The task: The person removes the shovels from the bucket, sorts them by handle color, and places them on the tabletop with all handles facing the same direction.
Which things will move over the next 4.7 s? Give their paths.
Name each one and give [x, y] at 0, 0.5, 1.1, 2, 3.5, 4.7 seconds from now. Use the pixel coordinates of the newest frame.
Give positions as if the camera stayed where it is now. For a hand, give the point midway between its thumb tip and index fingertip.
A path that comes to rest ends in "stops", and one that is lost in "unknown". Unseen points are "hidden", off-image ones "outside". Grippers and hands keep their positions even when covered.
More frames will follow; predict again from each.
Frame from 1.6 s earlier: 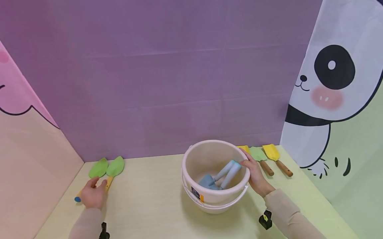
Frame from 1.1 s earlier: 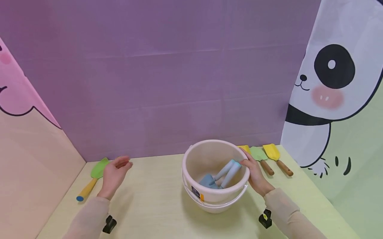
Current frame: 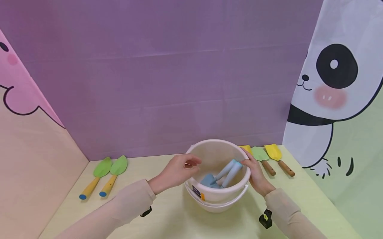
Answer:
light blue shovel with square blade: [225, 183] [225, 183] [225, 183] [226, 183] [209, 174] [205, 174]
left hand: [194, 165] [217, 175] [227, 167] [232, 172] [206, 166] [197, 171]

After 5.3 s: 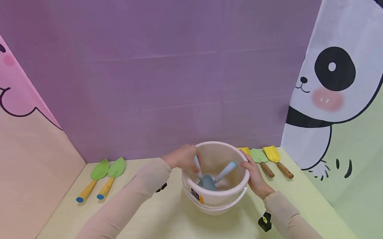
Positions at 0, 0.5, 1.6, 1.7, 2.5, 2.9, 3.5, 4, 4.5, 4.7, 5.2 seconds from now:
light blue shovel with square blade: [201, 175] [200, 173] [199, 164] [198, 159] [177, 153] [161, 157] [152, 163] [149, 168] [147, 172] stops
left hand: [193, 168] [192, 166] [185, 160] [184, 157] [162, 157] [148, 161] [141, 167] [140, 171] [138, 175] stops

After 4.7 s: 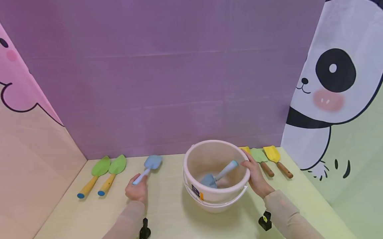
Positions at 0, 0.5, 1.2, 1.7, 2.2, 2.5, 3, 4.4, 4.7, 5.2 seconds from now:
left hand: [140, 173] [140, 174] [141, 173] [141, 173] [141, 173] [140, 174] [141, 175] [139, 184] [134, 181] [144, 173]

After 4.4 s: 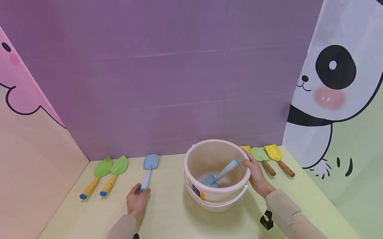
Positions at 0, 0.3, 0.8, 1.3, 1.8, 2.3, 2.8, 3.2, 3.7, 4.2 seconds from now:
light blue shovel with pointed blade: [219, 176] [219, 176] [219, 176] [219, 176] [219, 176] [219, 176] [219, 176] [219, 176] [222, 181] [222, 184]
left hand: [140, 184] [135, 182] [145, 173] [168, 166] [199, 171] [220, 170] [222, 166] [224, 166] [228, 174] [230, 180]

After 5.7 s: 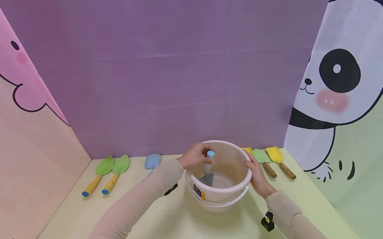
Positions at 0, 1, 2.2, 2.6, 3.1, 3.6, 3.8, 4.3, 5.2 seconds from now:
light blue shovel with pointed blade: [208, 171] [204, 171] [203, 171] [205, 167] [208, 154] [204, 147] [202, 145] [191, 139] [176, 152]
left hand: [209, 157] [196, 166] [195, 167] [196, 160] [193, 152] [188, 147] [186, 146] [177, 143] [166, 158]

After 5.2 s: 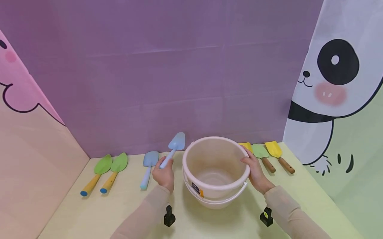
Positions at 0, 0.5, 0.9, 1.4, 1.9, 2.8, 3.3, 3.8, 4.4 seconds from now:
light blue shovel with pointed blade: [173, 151] [168, 161] [164, 167] [164, 167] [164, 167] [163, 167] [162, 169] [164, 168] [164, 165]
left hand: [164, 156] [161, 166] [157, 171] [157, 173] [157, 172] [157, 173] [154, 175] [158, 174] [159, 172]

